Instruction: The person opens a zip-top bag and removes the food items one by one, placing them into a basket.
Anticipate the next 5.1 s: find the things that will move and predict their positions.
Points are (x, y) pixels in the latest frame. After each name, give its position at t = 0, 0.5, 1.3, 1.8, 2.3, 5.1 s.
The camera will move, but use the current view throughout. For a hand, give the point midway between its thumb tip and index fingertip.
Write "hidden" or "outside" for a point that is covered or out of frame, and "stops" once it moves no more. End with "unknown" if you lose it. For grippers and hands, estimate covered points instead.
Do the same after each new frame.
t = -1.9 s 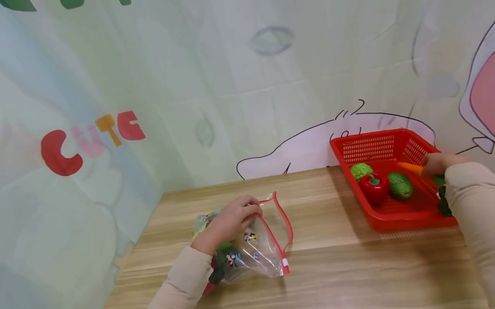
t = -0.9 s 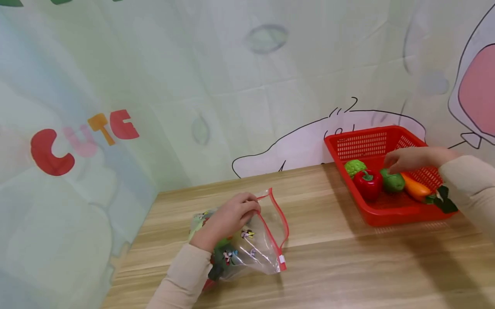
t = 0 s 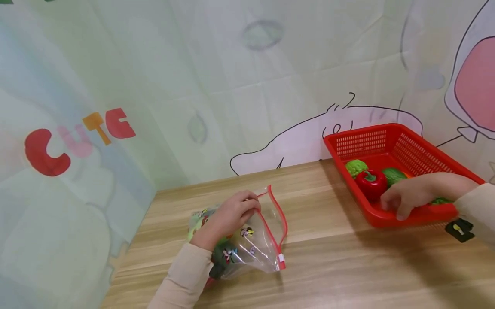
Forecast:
right hand: (381, 218) (381, 218) (250, 212) (236, 214) (238, 215) (370, 151)

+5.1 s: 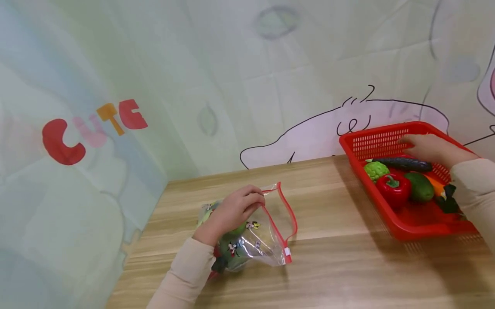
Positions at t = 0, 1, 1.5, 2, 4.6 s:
right hand: (388, 149) (255, 225) (255, 233) unknown

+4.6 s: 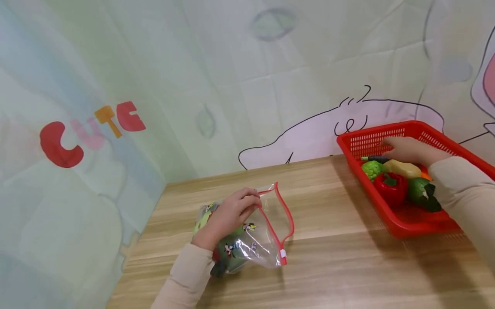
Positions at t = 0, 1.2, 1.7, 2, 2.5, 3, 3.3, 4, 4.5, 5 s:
large bumpy light green vegetable: hidden hidden hidden hidden (266, 214) (295, 212) (337, 181) (425, 194) (420, 208) (418, 208)
right hand: (364, 150) (239, 216) (235, 217) unknown

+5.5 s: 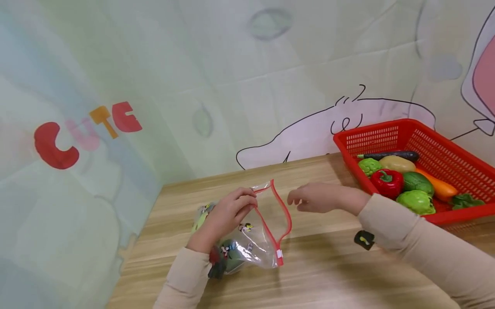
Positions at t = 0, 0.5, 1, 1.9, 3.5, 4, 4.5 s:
clear zip-top bag with red zipper: (246, 238) (246, 241) (250, 242) (250, 243) (255, 242) stops
dark green avocado: hidden (230, 253) hidden hidden hidden hidden (442, 201)
left hand: (247, 206) (253, 207) (259, 208) (257, 209) (262, 211) stops

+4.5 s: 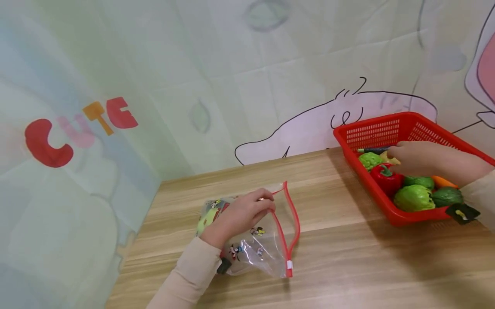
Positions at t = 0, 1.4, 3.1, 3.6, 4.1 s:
pale green pear: (208, 220) (208, 220) hidden hidden (266, 240)

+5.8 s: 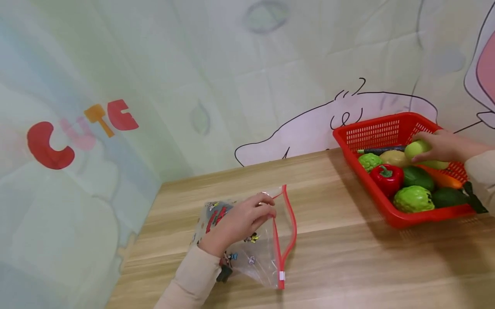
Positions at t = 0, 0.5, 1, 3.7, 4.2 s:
pale green pear: (422, 153) (427, 158) (435, 164) stops

